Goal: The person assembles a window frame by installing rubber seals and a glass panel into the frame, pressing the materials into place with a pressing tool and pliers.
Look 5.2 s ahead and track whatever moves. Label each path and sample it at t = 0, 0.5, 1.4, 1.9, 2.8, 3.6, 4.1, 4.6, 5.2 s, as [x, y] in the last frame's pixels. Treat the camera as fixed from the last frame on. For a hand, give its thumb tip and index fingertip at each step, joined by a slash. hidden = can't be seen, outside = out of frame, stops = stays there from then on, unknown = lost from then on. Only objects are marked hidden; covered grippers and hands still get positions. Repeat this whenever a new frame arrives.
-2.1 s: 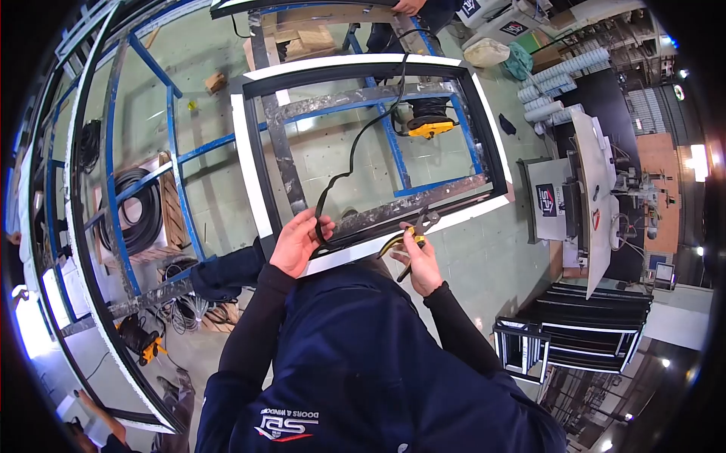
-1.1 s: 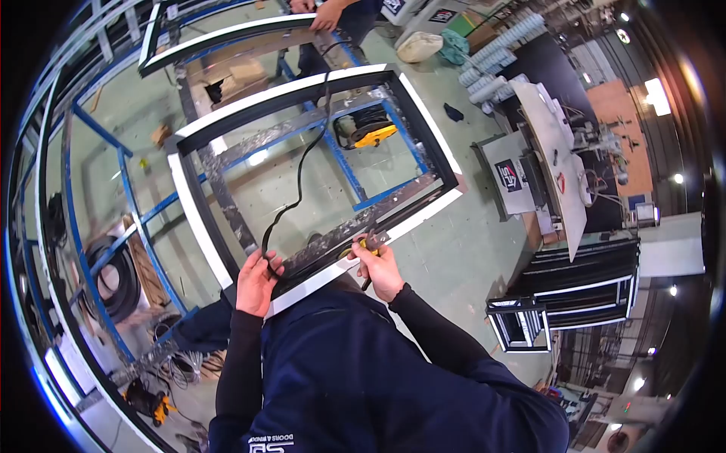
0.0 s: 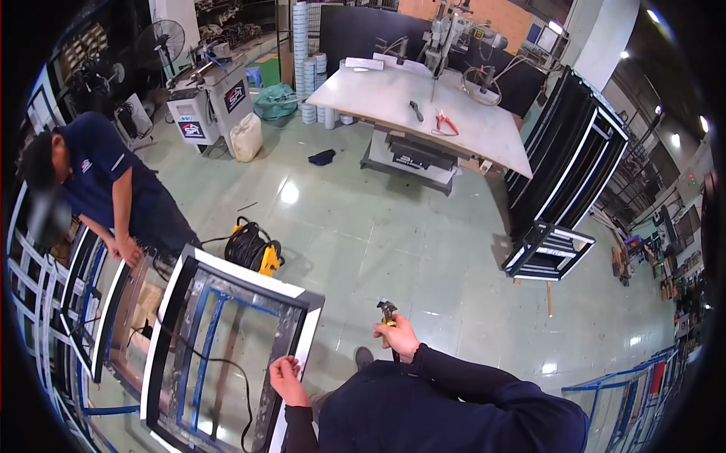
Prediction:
yellow-handled pliers: [388, 318] [357, 202] [388, 102] hidden hidden hidden hidden hidden hidden
black rubber seal strip: [227, 362] [227, 362] [227, 362] [227, 362] [235, 376] [207, 423] [208, 426] [224, 419] [221, 419]
left hand: [282, 360]/[287, 359] [296, 295]/[297, 293] [327, 261]/[329, 264] [340, 359]/[338, 353] outside outside outside outside outside
right hand: [375, 324]/[381, 323] [366, 250]/[367, 247] [387, 108]/[390, 101] [260, 295]/[252, 289] [247, 434]/[242, 434] outside outside outside outside

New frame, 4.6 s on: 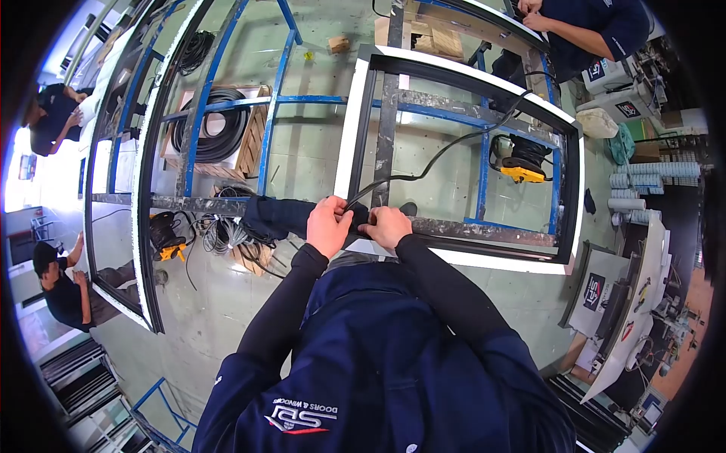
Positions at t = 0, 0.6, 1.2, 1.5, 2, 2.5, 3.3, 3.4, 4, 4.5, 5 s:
right hand: [361, 230]/[375, 227] [359, 230]/[377, 224] [368, 230]/[382, 226] [375, 232]/[391, 228] [389, 236]/[407, 234] [393, 234]/[410, 230] [423, 238]/[439, 236] [413, 236]/[430, 234] [468, 244]/[483, 243] [386, 233]/[403, 225] [462, 218]/[469, 218]

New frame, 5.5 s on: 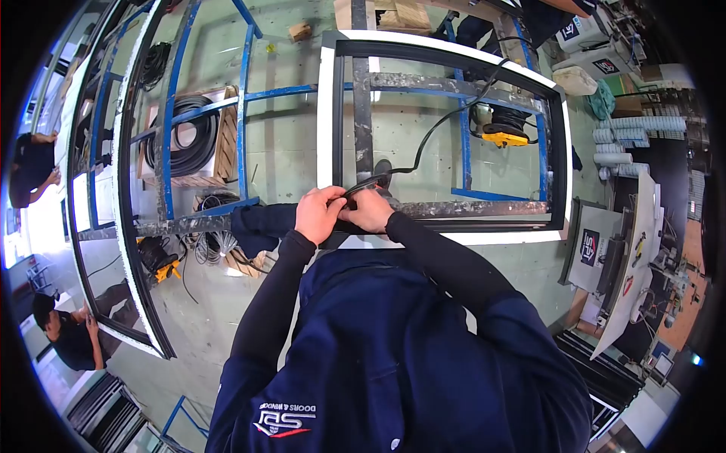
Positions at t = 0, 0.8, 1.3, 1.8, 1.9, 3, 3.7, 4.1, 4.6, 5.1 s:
black rubber seal strip: [417, 159] [410, 142] [408, 142] [406, 142] [406, 138] [391, 141] [401, 148] [401, 146] [412, 137] [411, 117]
left hand: [342, 199]/[343, 192] [337, 219]/[313, 198] [337, 219]/[314, 198] [325, 194]/[316, 194] [324, 187]/[315, 188] [322, 186]/[315, 187] [323, 186]/[317, 187] [322, 187]/[316, 188] [338, 193]/[323, 175] [344, 187]/[340, 183]
right hand: [338, 213]/[344, 206] [339, 208]/[352, 205] [339, 207]/[352, 204] [341, 215]/[353, 196] [341, 213]/[347, 183] [345, 197]/[349, 194] [346, 198]/[346, 191] [341, 226]/[354, 219] [390, 156]/[391, 163] [381, 123]/[383, 131]

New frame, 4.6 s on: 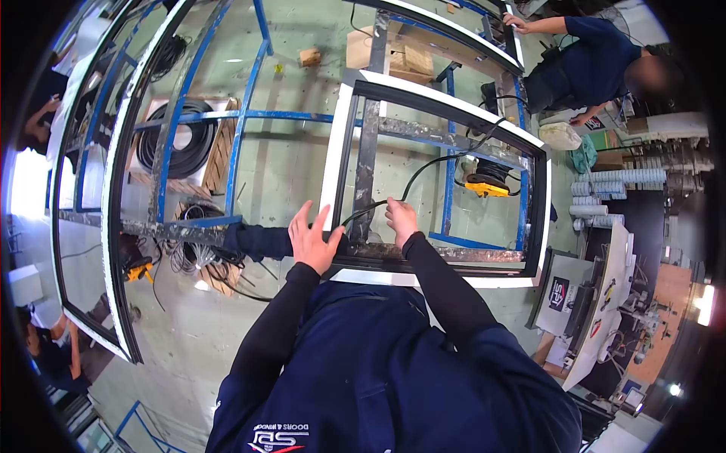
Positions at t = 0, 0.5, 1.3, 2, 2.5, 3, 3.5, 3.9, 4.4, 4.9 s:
black rubber seal strip: [410, 183] [415, 167] [398, 140] [386, 120] [381, 134] [367, 122] [367, 124] [363, 126] [360, 134] [361, 133]
left hand: [338, 228]/[327, 209] [345, 223]/[341, 218] [343, 222]/[340, 209] [343, 223]/[343, 207] [343, 222]/[342, 206] [344, 222]/[341, 207] [345, 222]/[341, 207] [260, 210]/[243, 199] [263, 208]/[254, 213] [262, 208]/[256, 217]
right hand: [387, 198]/[387, 205] [388, 168]/[387, 176] [350, 167]/[345, 160] [344, 162]/[353, 165] [351, 177]/[347, 169] [342, 168]/[352, 169] [342, 175]/[347, 188] [341, 183]/[341, 193] [339, 201]/[343, 210] [337, 215]/[341, 211]

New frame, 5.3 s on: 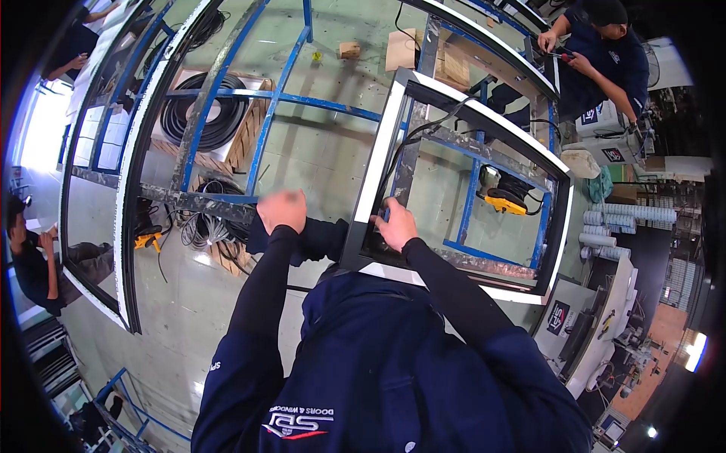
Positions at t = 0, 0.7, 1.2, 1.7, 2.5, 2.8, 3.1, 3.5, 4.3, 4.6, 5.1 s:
black rubber seal strip: [407, 137] [411, 134] [408, 135] [407, 135] [408, 133] [408, 133] [407, 135] [406, 138] [406, 135] [407, 134] [441, 109]
left hand: [299, 191]/[291, 200] [299, 191]/[290, 201] [298, 191]/[290, 202] [297, 191]/[290, 203] [298, 192]/[291, 203] [298, 192]/[291, 202] [299, 192]/[291, 202] [299, 192]/[291, 202] [298, 191]/[290, 202] [299, 193]/[290, 202] [287, 188]/[284, 184]
right hand: [374, 216]/[385, 209] [386, 176]/[388, 180] [387, 176]/[391, 181] [387, 174]/[392, 182] [383, 185]/[381, 195] [380, 197]/[381, 204] [375, 217]/[379, 221] [369, 239]/[376, 240] [373, 218]/[381, 226] [368, 241]/[379, 245] [433, 242]/[427, 241]

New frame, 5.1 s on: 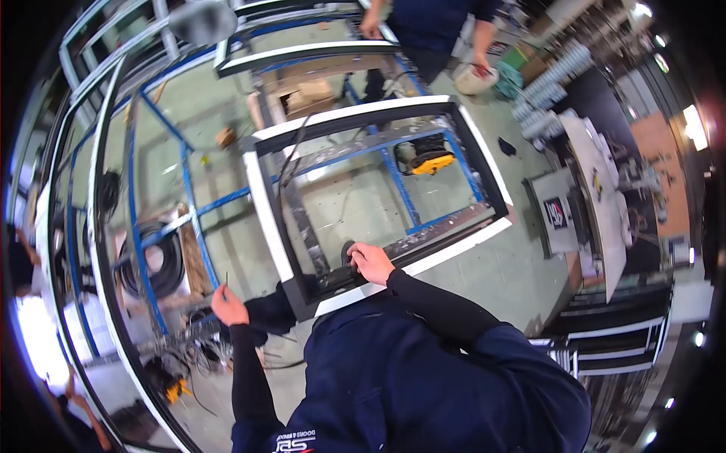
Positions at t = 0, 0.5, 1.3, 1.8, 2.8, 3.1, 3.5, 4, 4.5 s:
yellow-handled pliers: hidden [597, 180] [597, 180] [597, 180] [568, 158] [548, 197] [507, 227] [442, 198] [389, 205]
left hand: [225, 288]/[222, 286] [392, 248]/[393, 247] [536, 241]/[535, 243] [535, 234]/[522, 234] [571, 219]/[565, 220] [555, 261]/[549, 257] [521, 296]/[515, 291] [397, 267]/[389, 267] [295, 180]/[284, 169]
right hand: [353, 253]/[350, 255] [446, 242]/[440, 240] [550, 257]/[545, 258] [564, 210]/[562, 212] [571, 161]/[569, 160] [553, 207]/[546, 201] [512, 237]/[503, 236] [449, 211]/[443, 196] [380, 217]/[384, 209]

